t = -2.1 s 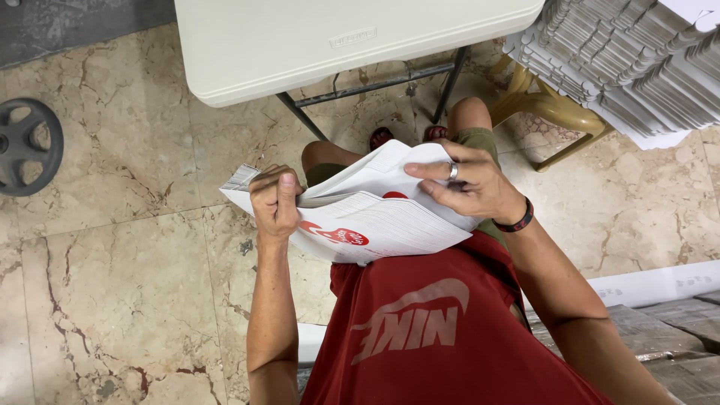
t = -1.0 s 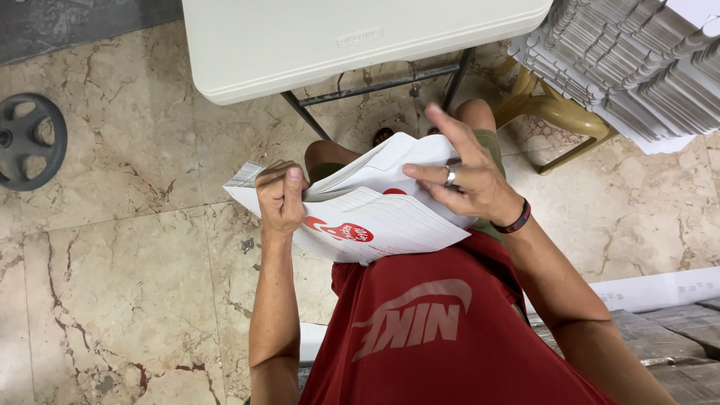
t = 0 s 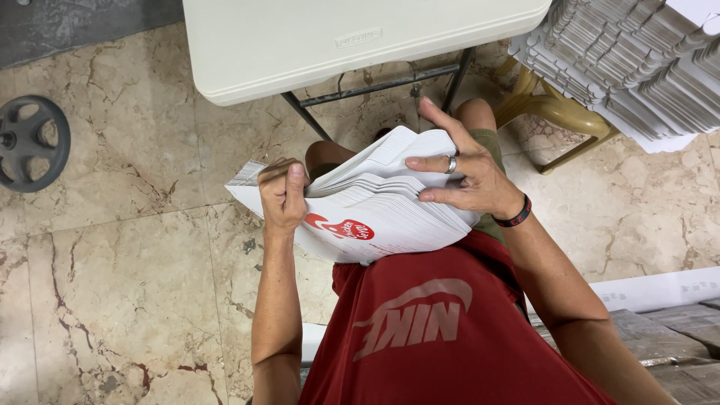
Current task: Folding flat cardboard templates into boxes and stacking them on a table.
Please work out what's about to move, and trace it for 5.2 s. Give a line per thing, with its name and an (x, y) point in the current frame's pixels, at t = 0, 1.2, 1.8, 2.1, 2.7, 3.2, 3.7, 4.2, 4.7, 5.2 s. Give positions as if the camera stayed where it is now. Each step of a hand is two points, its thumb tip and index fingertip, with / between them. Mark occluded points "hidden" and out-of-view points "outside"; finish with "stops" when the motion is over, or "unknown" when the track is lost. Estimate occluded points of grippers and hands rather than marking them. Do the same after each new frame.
right hand: (419, 197)/(408, 165) (417, 208)/(401, 167) (416, 199)/(400, 167) (414, 195)/(401, 168) (414, 210)/(393, 171) (409, 208)/(394, 173) (404, 189)/(397, 173) (404, 214)/(387, 178) (401, 207)/(389, 177) (402, 197)/(385, 187)

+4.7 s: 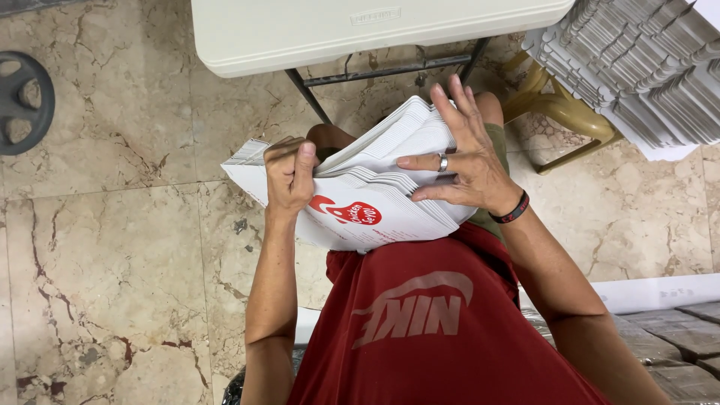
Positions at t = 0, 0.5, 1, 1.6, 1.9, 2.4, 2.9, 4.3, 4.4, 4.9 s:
stack of white printed cardboard box templates: (358, 188) (357, 189) (355, 187) (356, 186) (359, 184) (401, 186) (403, 178) (420, 177) stops
white printed cardboard box template: outside outside outside outside outside outside outside outside (576, 74) (413, 166)
left hand: (304, 144)/(315, 174) (309, 140)/(318, 170) (308, 140)/(317, 171) (308, 141)/(317, 172) (331, 131)/(320, 157) (491, 111)/(454, 114) (477, 106)/(442, 117) outside/(519, 13) outside/(487, 30) (344, 150)/(339, 156)
right hand: (409, 196)/(399, 164) (409, 185)/(393, 174) (402, 204)/(394, 170) (402, 194)/(395, 170) (413, 177)/(407, 162) (583, 107)/(597, 100) (688, 13)/outside (683, 55)/(684, 49) (563, 144)/(564, 139) (477, 169)/(518, 136)

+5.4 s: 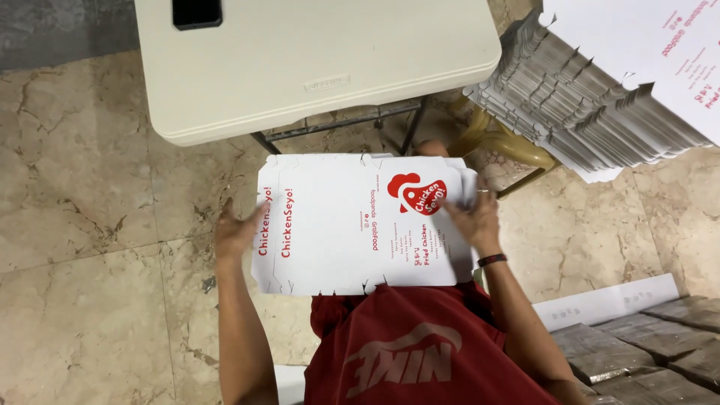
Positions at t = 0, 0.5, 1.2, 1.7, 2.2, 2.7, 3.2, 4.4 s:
stack of white printed cardboard box templates: (360, 227) (389, 228) outside outside outside outside outside outside
left hand: (268, 204)/(236, 204) (310, 214)/(296, 207) outside outside outside (257, 6)/outside (250, 10)/outside outside
right hand: (436, 207)/(471, 185) (451, 194)/(460, 190) outside outside outside outside outside outside

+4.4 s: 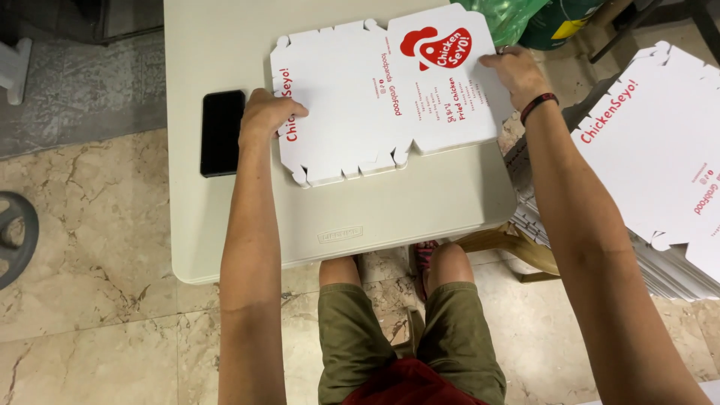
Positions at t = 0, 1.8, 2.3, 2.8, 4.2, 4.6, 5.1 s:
right hand: (480, 58)/(499, 52) (389, 193)/(398, 201) (395, 191)/(387, 177) (413, 179)/(412, 173) (503, 129)/(515, 104) (512, 120)/(525, 99) (504, 93)/(505, 93)

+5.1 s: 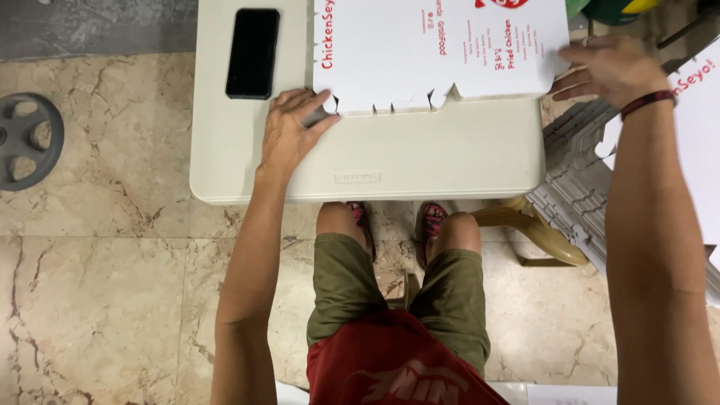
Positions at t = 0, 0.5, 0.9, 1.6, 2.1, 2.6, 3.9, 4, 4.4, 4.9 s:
stack of white printed cardboard box templates: (436, 39) (434, 28) (434, 27) (439, 33) (435, 32) (432, 42) (429, 55) stops
stack of white printed cardboard box templates: (698, 146) (698, 146) (698, 146) (698, 146) (698, 146) (698, 146) outside outside outside outside
left hand: (337, 119)/(327, 93) (338, 118)/(325, 90) (338, 122)/(322, 89) outside outside outside (635, 185)/(645, 122) (637, 185)/(654, 118) (631, 193)/(654, 121) (635, 191)/(657, 116)
right hand: (555, 55)/(555, 57) (555, 56)/(562, 53) (555, 56)/(562, 51) (563, 95)/(566, 109) (588, 65)/(575, 68) (563, 84)/(555, 83) unknown

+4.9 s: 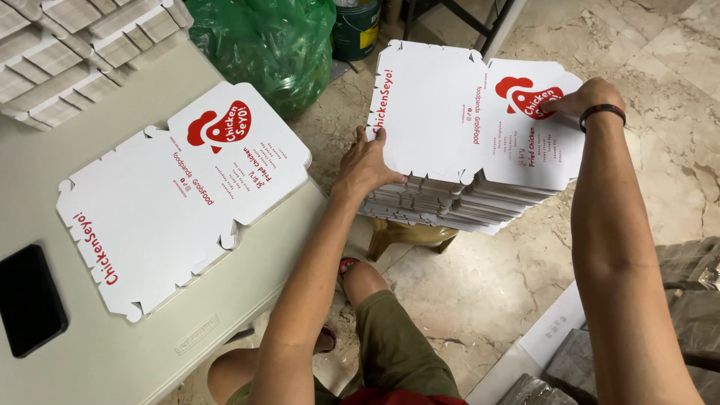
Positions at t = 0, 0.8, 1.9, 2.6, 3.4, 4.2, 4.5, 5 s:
stack of white printed cardboard box templates: (478, 118) (480, 178) (531, 278) (319, 377) (324, 364) (315, 385) (316, 377) (315, 354)
left hand: (408, 181)/(381, 127) (390, 123)/(365, 109) (425, 302)/(404, 249) outside outside outside outside outside
right hand: (539, 107)/(583, 105) (564, 183)/(559, 182) (646, 313)/(657, 265) (399, 332)/(393, 307) (447, 281)/(417, 277) (413, 324)/(407, 292) (417, 314)/(409, 283) (389, 314)/(390, 286)

